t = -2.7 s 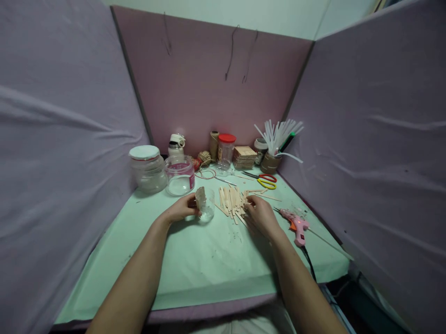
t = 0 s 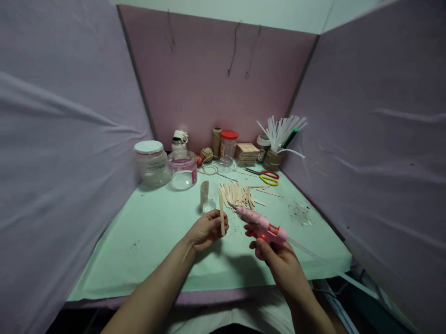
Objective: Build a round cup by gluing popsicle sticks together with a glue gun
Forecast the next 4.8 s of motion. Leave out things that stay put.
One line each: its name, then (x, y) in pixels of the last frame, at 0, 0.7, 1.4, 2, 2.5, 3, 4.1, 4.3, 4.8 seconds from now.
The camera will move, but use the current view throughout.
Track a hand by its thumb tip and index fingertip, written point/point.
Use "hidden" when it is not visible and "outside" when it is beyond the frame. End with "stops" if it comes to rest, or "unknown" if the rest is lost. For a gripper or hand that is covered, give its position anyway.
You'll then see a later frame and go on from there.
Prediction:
pink hot glue gun: (265, 228) (256, 230) (256, 229) (253, 233) (252, 236) (251, 237) (300, 214) stops
wooden popsicle stick: (222, 213) (221, 215) (222, 214) (218, 210) (215, 207) (214, 207) (223, 209) stops
left hand: (225, 218)/(223, 218) (224, 219)/(225, 217) (225, 218)/(223, 218) (221, 214)/(220, 214) (218, 212)/(218, 214) (217, 212)/(217, 213) (226, 216)/(223, 213) (223, 214)/(223, 215) (222, 214)/(216, 208)
right hand: (256, 236)/(248, 231) (249, 239)/(246, 242) (247, 238)/(243, 242) (246, 244)/(245, 248) (245, 248)/(242, 244) (245, 250)/(239, 240) (294, 218)/(297, 222) (269, 210)/(268, 210) (234, 202)/(233, 206)

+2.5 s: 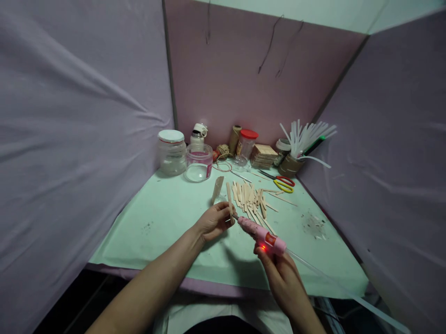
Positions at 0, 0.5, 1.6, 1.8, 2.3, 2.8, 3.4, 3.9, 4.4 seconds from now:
pink hot glue gun: (264, 238) (263, 238) (315, 226) stops
wooden popsicle stick: (230, 202) (228, 201) (236, 205) (239, 206) (241, 203) (230, 196) (225, 201) stops
left hand: (233, 208)/(231, 209) (232, 207)/(230, 208) (238, 213)/(235, 210) (236, 211)/(235, 211) (235, 210)/(231, 203) (214, 186)/(222, 183) (221, 189)/(226, 190) stops
right hand: (257, 247)/(253, 244) (256, 249)/(249, 239) (308, 228)/(311, 233) (287, 214)/(285, 215) (251, 200)/(250, 204) (241, 188)/(238, 192) (230, 195)/(230, 197) stops

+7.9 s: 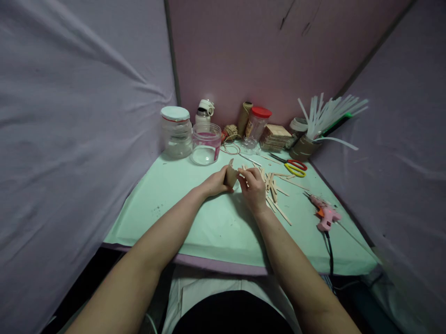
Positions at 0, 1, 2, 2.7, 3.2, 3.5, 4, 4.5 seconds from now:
left hand: (233, 192)/(232, 170) (237, 189)/(233, 173) (238, 189)/(236, 172) (237, 193)/(239, 175) (235, 192)/(239, 175) (228, 189)/(234, 173) (233, 192)/(230, 176) (211, 159)/(210, 156)
right hand: (240, 175)/(236, 170) (236, 183)/(243, 167) (238, 183)/(244, 171) (241, 180)/(248, 177) (240, 179)/(248, 180) (234, 186)/(243, 177) (270, 189)/(267, 188) (273, 193)/(270, 196)

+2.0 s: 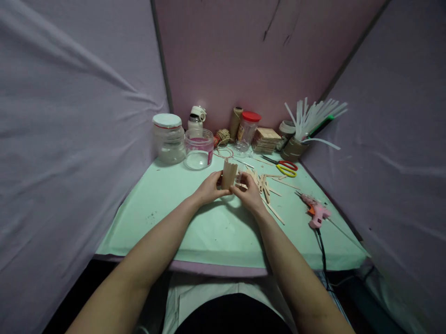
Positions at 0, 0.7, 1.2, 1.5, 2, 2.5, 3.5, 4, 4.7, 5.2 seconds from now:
wooden popsicle stick: hidden hidden hidden hidden hidden hidden hidden (249, 202) (240, 206) (226, 198)
left hand: (232, 193)/(229, 176) (231, 197)/(232, 179) (229, 196)/(232, 179) (222, 194)/(227, 177) (227, 196)/(224, 181) (204, 165)/(203, 161) (205, 169)/(209, 164) (243, 198)/(245, 196) (241, 204)/(239, 201) (227, 193)/(226, 194)
right hand: (231, 186)/(237, 175) (234, 184)/(240, 181) (233, 183)/(241, 183) (227, 190)/(236, 181) (262, 192)/(260, 190) (265, 195)/(263, 198) (257, 186)/(256, 187) (253, 202)/(254, 212) (258, 209)/(251, 215) (307, 212)/(314, 228)

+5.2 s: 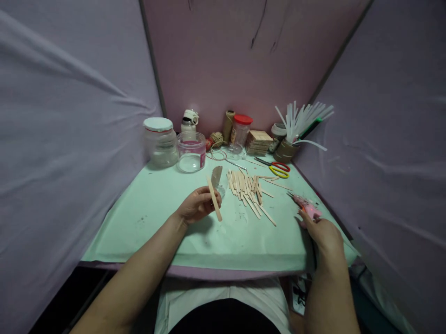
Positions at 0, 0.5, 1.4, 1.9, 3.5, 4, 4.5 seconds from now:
pink hot glue gun: (309, 210) (304, 201) (261, 234) (257, 232) (256, 233) hidden hidden
wooden popsicle stick: (215, 199) (204, 188) (221, 210) (221, 210) (222, 210) (221, 206) (220, 204)
left hand: (215, 195)/(215, 196) (203, 185)/(205, 186) (224, 210)/(224, 206) (224, 209)/(224, 206) (224, 210)/(226, 207) (223, 207)/(224, 204) (222, 204)/(222, 201)
right hand: (298, 212)/(305, 228) (297, 216)/(299, 212) (249, 244)/(244, 239) (248, 242)/(241, 239) (248, 241)/(240, 239) unknown

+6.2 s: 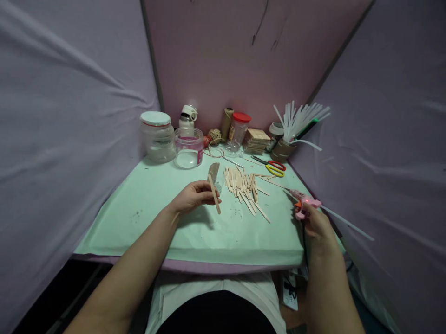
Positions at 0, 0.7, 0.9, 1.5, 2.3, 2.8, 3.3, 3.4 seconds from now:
wooden popsicle stick: (215, 195) (220, 193) (220, 190) (218, 186) stops
left hand: (217, 194)/(216, 192) (221, 195)/(222, 193) (219, 194)/(223, 194) (212, 172)/(215, 175) (217, 177)/(220, 179) stops
right hand: (299, 199)/(300, 204) (225, 185)/(229, 189) (222, 185)/(224, 189) (226, 177)/(225, 180) (223, 182)/(222, 184) (221, 182)/(221, 184) (224, 182)/(219, 179) (225, 181)/(220, 178)

